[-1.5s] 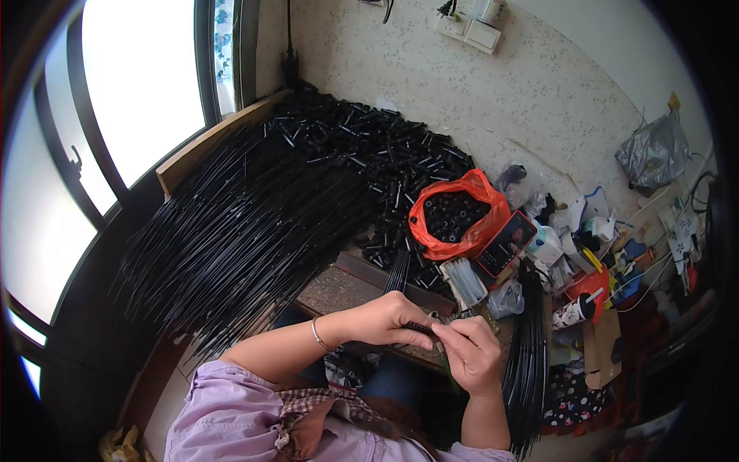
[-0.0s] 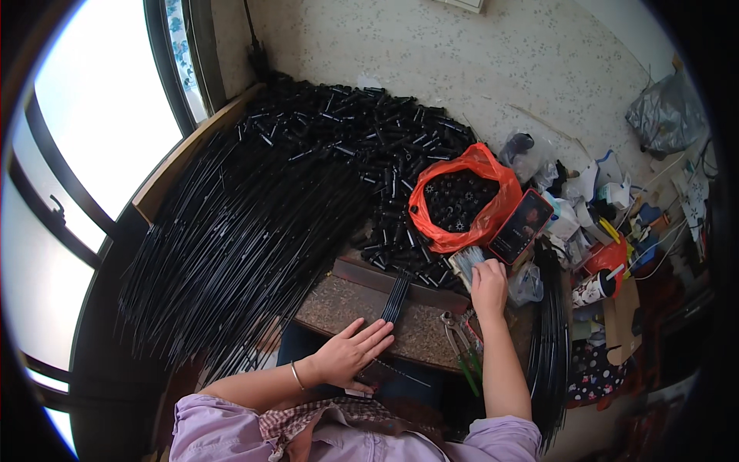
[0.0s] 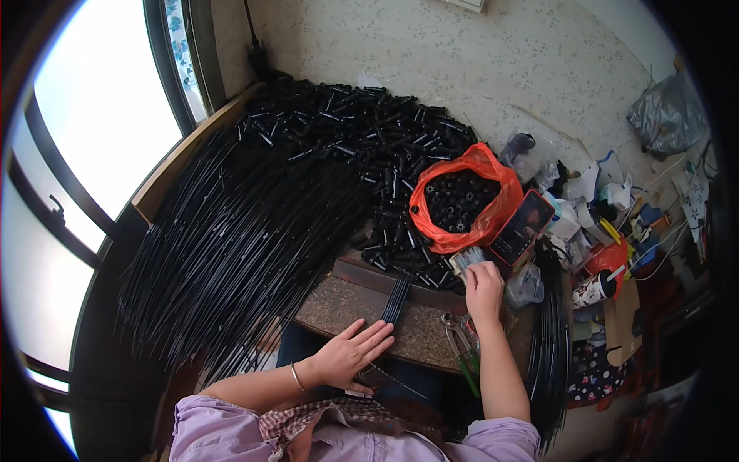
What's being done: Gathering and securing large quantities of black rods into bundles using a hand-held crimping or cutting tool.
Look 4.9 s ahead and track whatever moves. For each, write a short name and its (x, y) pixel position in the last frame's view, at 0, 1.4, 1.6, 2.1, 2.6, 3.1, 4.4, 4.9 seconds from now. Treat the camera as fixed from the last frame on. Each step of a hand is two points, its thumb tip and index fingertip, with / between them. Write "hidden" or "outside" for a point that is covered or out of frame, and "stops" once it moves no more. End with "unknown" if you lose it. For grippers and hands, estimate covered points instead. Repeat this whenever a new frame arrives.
left hand: (372, 391)/(393, 337) (368, 390)/(394, 337) (363, 376)/(394, 337) (368, 374)/(395, 336) (371, 371)/(396, 336) (370, 372)/(395, 336) (374, 377)/(398, 339) (364, 384)/(394, 343)
right hand: (467, 275)/(469, 273) (433, 289)/(428, 284) (431, 289)/(426, 284) (430, 285)/(425, 281) (428, 282)/(424, 279) (430, 283)/(415, 276) (423, 281)/(424, 276) (483, 276)/(486, 274)

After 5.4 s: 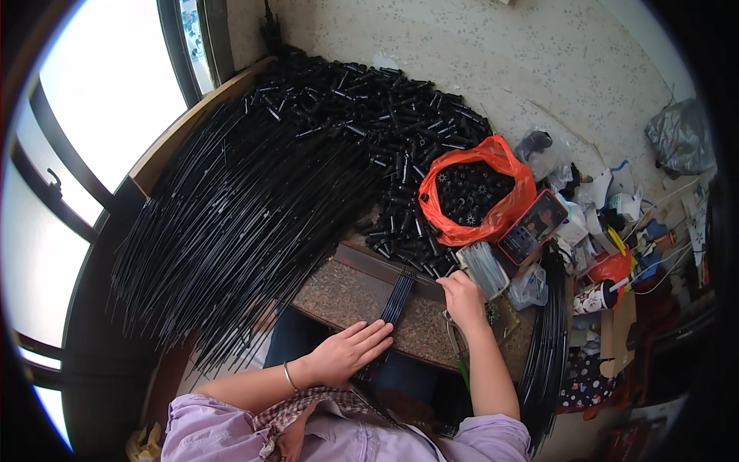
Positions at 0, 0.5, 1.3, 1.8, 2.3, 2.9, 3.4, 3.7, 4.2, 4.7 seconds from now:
bundle of black umbrella ribs: (381, 336) (381, 336) (381, 336) (376, 337) (408, 415) (399, 333) (415, 360) (395, 370) (392, 372) (384, 379)
right hand: (445, 286)/(440, 282) (443, 283)/(437, 279) (449, 290)/(443, 283) (417, 365)/(404, 295) outside (510, 320)/(488, 305) (404, 350)/(392, 341) (410, 341)/(399, 333) (420, 329)/(413, 327) (410, 339)/(405, 334)

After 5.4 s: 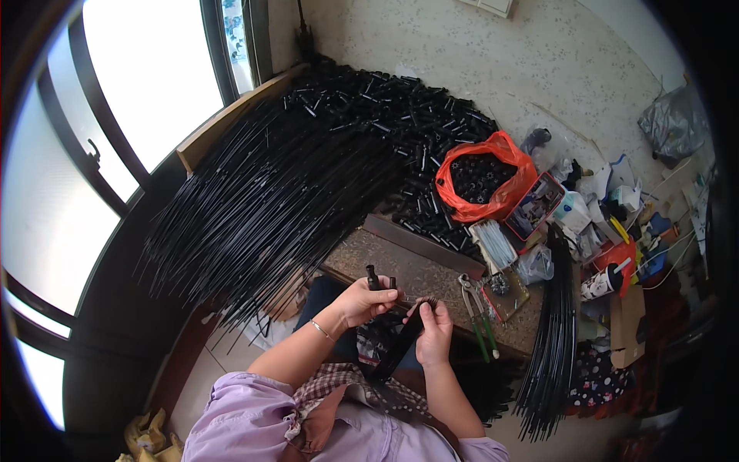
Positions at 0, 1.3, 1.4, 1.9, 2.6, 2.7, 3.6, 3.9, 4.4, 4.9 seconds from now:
bundle of black umbrella ribs: (395, 351) (386, 356) (387, 356) (388, 356) (385, 361) stops
black plastic umbrella runner: (391, 285) (407, 293) (407, 293) (409, 290) (403, 291) (404, 290) (397, 299) (396, 300) (397, 312) (418, 282)
black plastic umbrella runner: (373, 281) (381, 290) (379, 289) (387, 295) (382, 295) (383, 293) (372, 292) (371, 295) (373, 295) hidden
thin metal binding wire: (416, 301) hidden hidden hidden hidden hidden (389, 302) (388, 302) (408, 311) hidden
left hand: (394, 291)/(397, 287) (403, 306)/(408, 293) (403, 306)/(407, 293) (403, 304)/(406, 298) (397, 302)/(400, 296) (397, 301)/(400, 295) (389, 307)/(394, 301) (387, 308)/(390, 302) (387, 321)/(396, 312) (425, 287)/(433, 276)
right hand: (426, 304)/(421, 303) (417, 306)/(422, 300) (415, 307)/(418, 302) (410, 307)/(402, 307) (405, 307)/(396, 304) (405, 307)/(397, 303) (402, 311)/(392, 308) (403, 312)/(392, 308) (402, 322)/(389, 320) (412, 314)/(409, 316)

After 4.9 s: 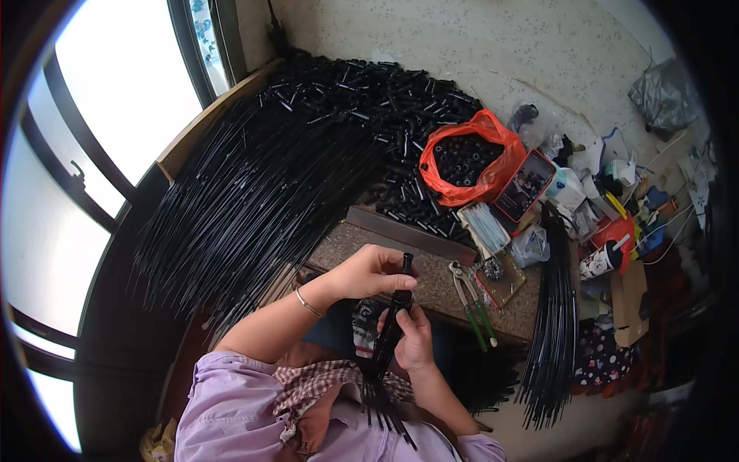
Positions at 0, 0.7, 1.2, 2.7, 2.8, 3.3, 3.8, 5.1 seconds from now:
bundle of black umbrella ribs: (381, 360) (378, 356) (375, 357) (385, 377) (384, 383) (386, 307) (385, 305) (377, 295)
black plastic umbrella runner: (405, 275) (402, 277) (385, 282) (407, 345) (397, 362) (415, 284) (397, 278) (386, 274)
left hand: (411, 281)/(421, 268) (401, 290)/(404, 276) (385, 293)/(388, 285) (383, 351)/(391, 339) (379, 357)/(388, 346) (410, 317)/(408, 287) (397, 335)/(403, 285) (388, 315)/(391, 291)
right hand: (402, 309)/(399, 311) (399, 308)/(395, 307) (388, 316)/(386, 315) (397, 349)/(385, 332) (393, 356)/(385, 340) (400, 315)/(407, 304) (387, 311)/(400, 302) (382, 309)/(392, 303)

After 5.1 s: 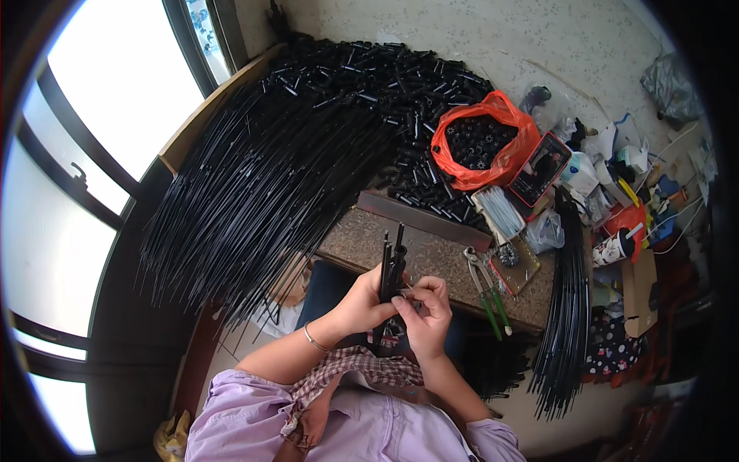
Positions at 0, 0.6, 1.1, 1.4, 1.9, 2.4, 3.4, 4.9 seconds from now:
bundle of black umbrella ribs: (389, 283) (399, 271) (418, 286) (382, 241) (381, 261) (363, 266) (367, 246) (352, 246)
green-handled pincers: (487, 291) (487, 291) (483, 282) (463, 296) (435, 337) (415, 338) (424, 321) (454, 284)
black plastic umbrella runner: (398, 261) (410, 254) (436, 275) (395, 224) (397, 237) (368, 253) (392, 216) (364, 232)
thin metal binding wire: (406, 291) (420, 282) hidden hidden hidden hidden hidden hidden
left hand: (402, 304)/(404, 278) (410, 291)/(419, 268) (440, 308)/(439, 278) (419, 316)/(408, 193) (413, 339)/(421, 224) (395, 350)/(410, 250) (412, 330)/(409, 257) (370, 291)/(375, 260)
right hand: (395, 297)/(405, 291) (408, 294)/(419, 285) (484, 319)/(491, 297) (459, 348)/(467, 341) (468, 363)/(444, 378) (419, 388)/(412, 377) (418, 373)/(403, 352) (473, 334)/(480, 328)

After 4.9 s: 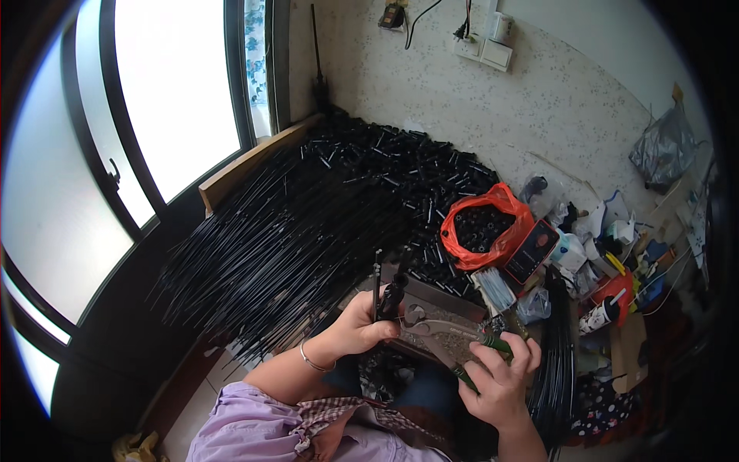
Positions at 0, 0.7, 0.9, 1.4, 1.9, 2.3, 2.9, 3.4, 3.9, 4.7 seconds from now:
bundle of black umbrella ribs: (385, 300) (388, 298) (376, 294) (397, 295) (411, 298) (414, 305) (404, 306) (414, 317) (448, 344) (384, 297)
green-handled pincers: (454, 341) (410, 371) (429, 350) (429, 362) (433, 367) (430, 368) (512, 312) (506, 319) (513, 331) (449, 365)
black plastic umbrella runner: (395, 291) (400, 291) (386, 283) (408, 285) (424, 291) (426, 300) (411, 303) (422, 317) (464, 337) (395, 281)
left hand: (397, 332)/(398, 314) (410, 317)/(417, 304) (403, 307)/(408, 298) (425, 342)/(422, 307) (440, 348)/(434, 306) (447, 344)/(434, 317) (442, 340)/(436, 304) (442, 348)/(440, 320) (473, 369)/(471, 327) (416, 342)/(427, 286)
right hand: (467, 379)/(473, 372) (407, 400)/(411, 376) (417, 395)/(424, 375) (432, 397)/(429, 389) (426, 393)/(428, 379) (424, 399)/(410, 381) (501, 332)/(506, 329) (499, 333)/(510, 328) (462, 350)/(474, 343) (448, 389)/(442, 386)

